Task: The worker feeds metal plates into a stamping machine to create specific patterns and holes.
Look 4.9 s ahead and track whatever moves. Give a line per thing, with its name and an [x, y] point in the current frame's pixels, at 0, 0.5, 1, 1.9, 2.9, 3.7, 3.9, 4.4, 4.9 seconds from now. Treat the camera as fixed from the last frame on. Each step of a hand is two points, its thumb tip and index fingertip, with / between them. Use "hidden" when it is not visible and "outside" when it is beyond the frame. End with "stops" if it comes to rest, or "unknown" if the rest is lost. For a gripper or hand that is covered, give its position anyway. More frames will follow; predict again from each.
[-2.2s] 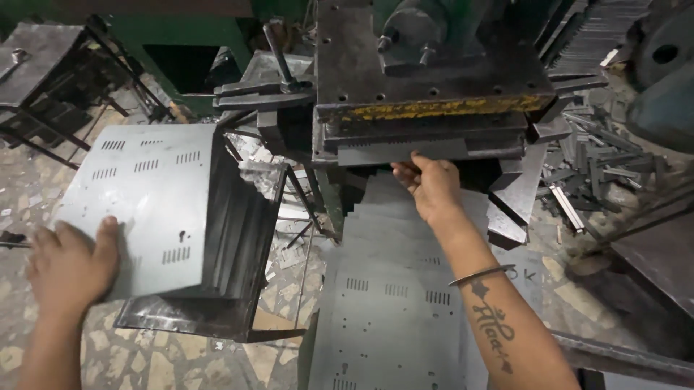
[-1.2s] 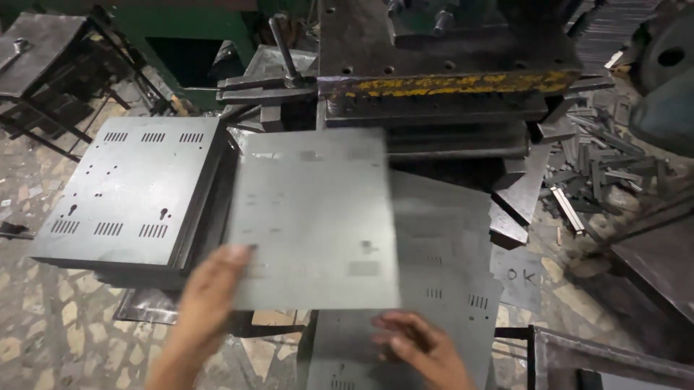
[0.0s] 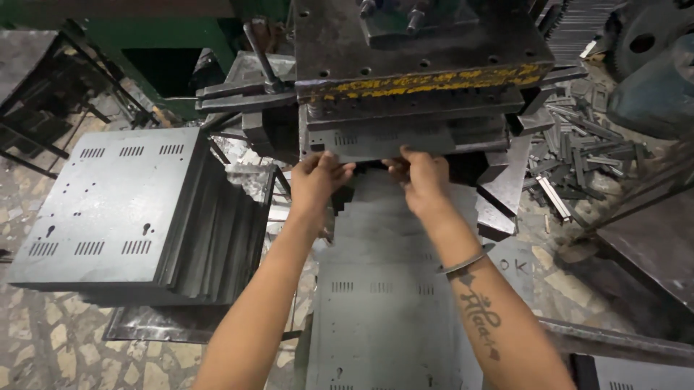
grey slotted metal plate: [388, 141] [385, 139] [379, 141] [369, 329] [369, 329] [369, 329] [369, 329] [369, 329] hidden
grey slotted metal plate: [112, 202] [112, 202] [101, 215] [294, 252] [405, 135] [381, 141] [383, 146] [371, 153] [378, 307]
left hand: [326, 153]/[333, 154] [158, 121]/[181, 134] [40, 237]/outside [219, 276]/[233, 277] [347, 152]/[348, 152] [45, 133]/[57, 140] [7, 196]/[39, 245] [13, 262]/outside outside
right hand: [403, 145]/[406, 153] [403, 147]/[400, 153] [398, 148]/[394, 147] outside/[402, 389] [424, 140]/[427, 144] [399, 149]/[395, 153] [400, 150]/[395, 152] [397, 186]/[396, 192] [424, 345]/[421, 323]

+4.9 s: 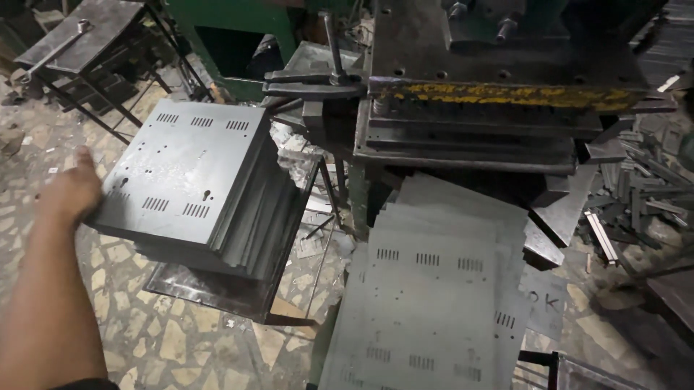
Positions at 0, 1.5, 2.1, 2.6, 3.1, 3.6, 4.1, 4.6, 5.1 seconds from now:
grey slotted metal plate: [179, 166] [493, 149] [459, 146] [461, 151] [449, 147] [427, 288] [404, 339] stops
grey slotted metal plate: hidden [193, 167] [193, 167] [193, 167] [183, 189] [203, 231] [469, 184] [481, 147] [457, 150]
left hand: [82, 150]/[81, 182] [428, 156]/[428, 160] [389, 156]/[393, 159] [125, 95]/[132, 109] [131, 212]/[70, 228] [126, 288]/[146, 289] [419, 187]/[400, 192] [421, 163]/[422, 165] [357, 206]/[353, 200]
right hand: [461, 364]/[460, 341] [500, 159]/[492, 164] [465, 160]/[465, 165] [467, 161]/[461, 165] [458, 167]/[455, 165] [441, 353]/[430, 344] [489, 235]/[484, 244] [496, 157]/[493, 161] [472, 163]/[470, 166]

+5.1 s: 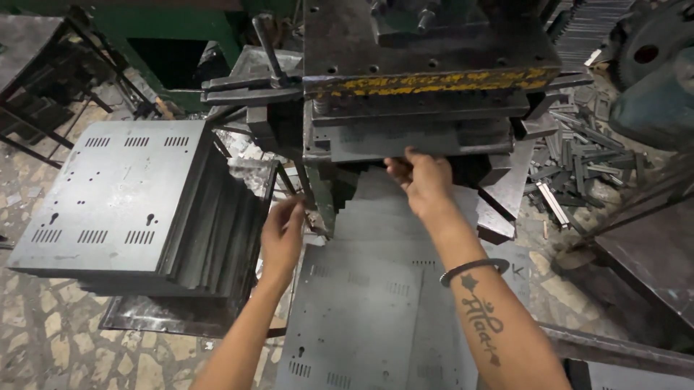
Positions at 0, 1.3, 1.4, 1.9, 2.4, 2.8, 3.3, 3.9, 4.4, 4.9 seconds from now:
grey slotted metal plate: [352, 330] [393, 334] [393, 334] [355, 377] hidden hidden hidden hidden hidden hidden
grey slotted metal plate: [395, 139] [394, 140] [393, 141] [407, 284] [393, 340] hidden hidden hidden hidden hidden
bundle of slotted metal plates: hidden hidden hidden hidden [396, 337] [400, 343] [411, 372] [422, 305] [426, 311] [405, 299]
left hand: [303, 206]/[299, 200] [361, 286]/[337, 263] [359, 287]/[339, 262] [295, 263]/[315, 255] [323, 260]/[329, 257] [341, 282]/[331, 261] [362, 374]/[327, 331] [365, 314]/[338, 291] [377, 334]/[340, 218] [377, 321]/[329, 217]
right hand: [411, 149]/[411, 153] [411, 148]/[412, 151] [411, 149]/[409, 149] [426, 371]/outside [498, 308]/[504, 292] [489, 305]/[501, 284] outside/[492, 325] [492, 330]/[502, 312] [471, 339]/[527, 241] [443, 329]/[479, 230]

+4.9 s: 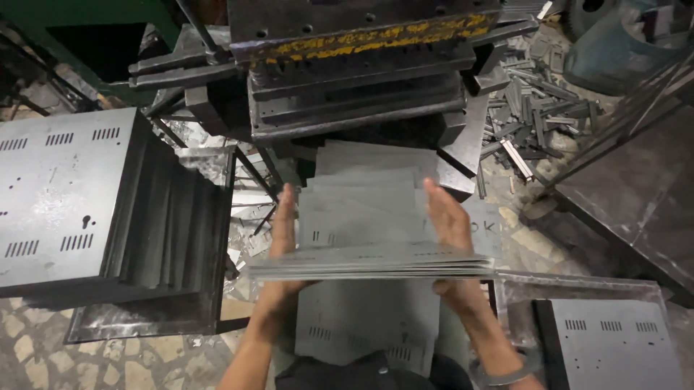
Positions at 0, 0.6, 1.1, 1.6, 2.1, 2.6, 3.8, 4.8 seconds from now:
bundle of slotted metal plates: [371, 265] [364, 247] [351, 258] [429, 289] outside [602, 369] [615, 370] [598, 361]
left hand: [346, 291]/[288, 194] [331, 267]/[281, 199] [312, 269]/[298, 254] [386, 266]/[381, 277] [669, 339]/[633, 335] [556, 342]/[551, 361] [551, 297]/[538, 298] outside
right hand: [405, 287]/[435, 188] [402, 256]/[427, 191] [412, 261]/[413, 240] [480, 274]/[479, 291] outside [647, 353]/[650, 363] outside outside

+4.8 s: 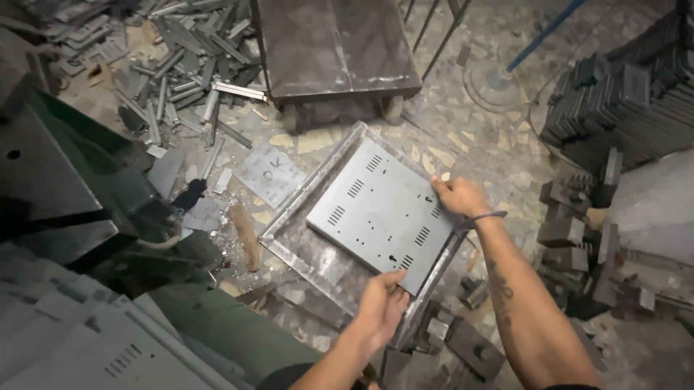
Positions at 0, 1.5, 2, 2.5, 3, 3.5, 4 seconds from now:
bundle of slotted metal plates: [385, 212] [392, 223] [411, 223] [416, 215] [287, 331] stops
left hand: [400, 277]/[410, 272] outside unknown
right hand: [435, 180]/[446, 197] [337, 219]/[337, 200] [392, 162]/[413, 157] [389, 145]/[414, 137] [125, 319]/[136, 288] [114, 332]/[128, 289] outside/[173, 324]

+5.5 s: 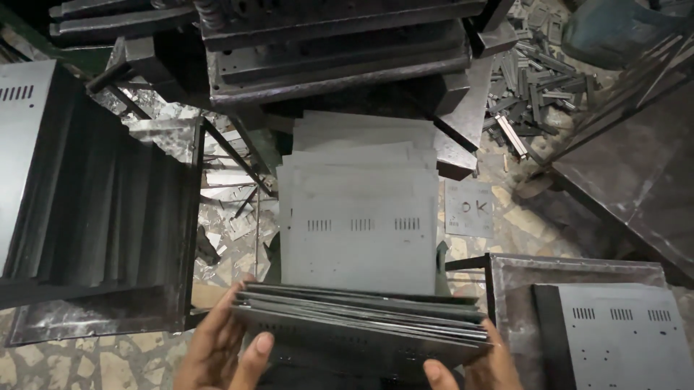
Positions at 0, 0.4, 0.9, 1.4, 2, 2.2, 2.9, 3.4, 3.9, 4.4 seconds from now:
bundle of slotted metal plates: [358, 336] [356, 358] [392, 267] [389, 272] [379, 267] [378, 261] [377, 256] [691, 372] [577, 343] [570, 341]
left hand: [264, 350]/[241, 293] [295, 376]/[289, 342] [301, 285]/[287, 256] [324, 261]/[307, 208] [320, 249]/[310, 217] [315, 262]/[289, 197] [349, 239]/[337, 240] [655, 348]/[636, 353] [560, 362]/[527, 358] [567, 368]/[519, 332]
right hand: [432, 368]/[439, 317] [438, 378]/[433, 354] [469, 292]/[496, 265] [472, 252]/[489, 222] [451, 260]/[473, 204] [447, 254]/[482, 184] [464, 239]/[453, 248] outside [651, 328]/[645, 345] [660, 343]/[668, 350]

